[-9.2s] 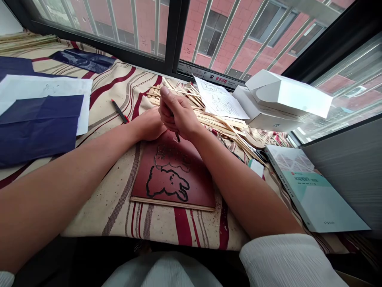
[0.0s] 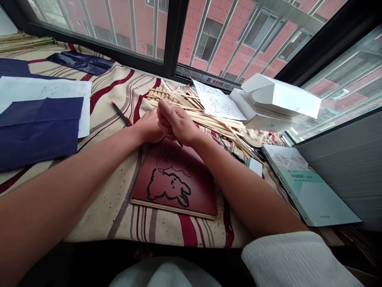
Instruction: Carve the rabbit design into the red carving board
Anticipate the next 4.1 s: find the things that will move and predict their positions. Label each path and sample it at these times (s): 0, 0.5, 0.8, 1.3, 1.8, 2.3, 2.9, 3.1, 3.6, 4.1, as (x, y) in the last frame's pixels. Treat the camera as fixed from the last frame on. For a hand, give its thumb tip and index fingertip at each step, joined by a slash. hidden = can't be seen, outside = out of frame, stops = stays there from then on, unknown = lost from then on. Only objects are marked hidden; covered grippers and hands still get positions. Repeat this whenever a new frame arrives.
wood-handled carving knife: (173, 131) (178, 130) (182, 131) (185, 124) (186, 120) (183, 118) (185, 114) (187, 113) (185, 111) (186, 115)
red carving board with rabbit design: hidden hidden hidden (176, 173) (176, 171) (175, 167) (179, 162) (178, 162) (176, 163) hidden
right hand: (158, 96)/(168, 121) (168, 86)/(173, 114) (176, 88)/(180, 118) (184, 77)/(171, 109) (196, 201)/(194, 169) (200, 208)/(183, 168) (202, 206)/(181, 162) (197, 203)/(179, 162) (196, 202)/(179, 162) unknown

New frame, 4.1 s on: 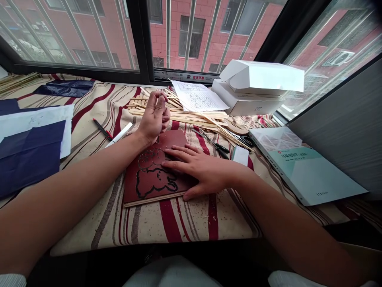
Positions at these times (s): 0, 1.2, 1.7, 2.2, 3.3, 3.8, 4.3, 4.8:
wood-handled carving knife: (159, 118) (163, 123) (163, 123) (164, 127) (164, 126) (163, 126) (160, 123) (162, 123)
left hand: (167, 94)/(166, 102) (172, 91)/(168, 110) (170, 89)/(166, 110) (177, 91)/(169, 113) (177, 91)/(169, 115) (176, 92)/(170, 114) (168, 93)/(166, 111) (168, 93)/(165, 112)

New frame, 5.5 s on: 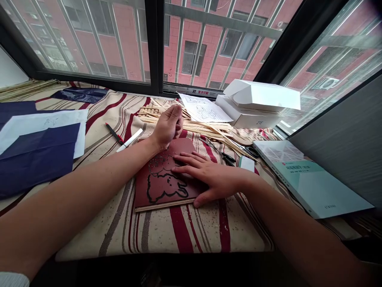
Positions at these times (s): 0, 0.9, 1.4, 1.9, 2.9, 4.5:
left hand: (183, 102)/(179, 119) (185, 98)/(178, 119) (186, 98)/(178, 120) (177, 100)/(174, 118) (176, 101)/(173, 117) (188, 100)/(179, 120)

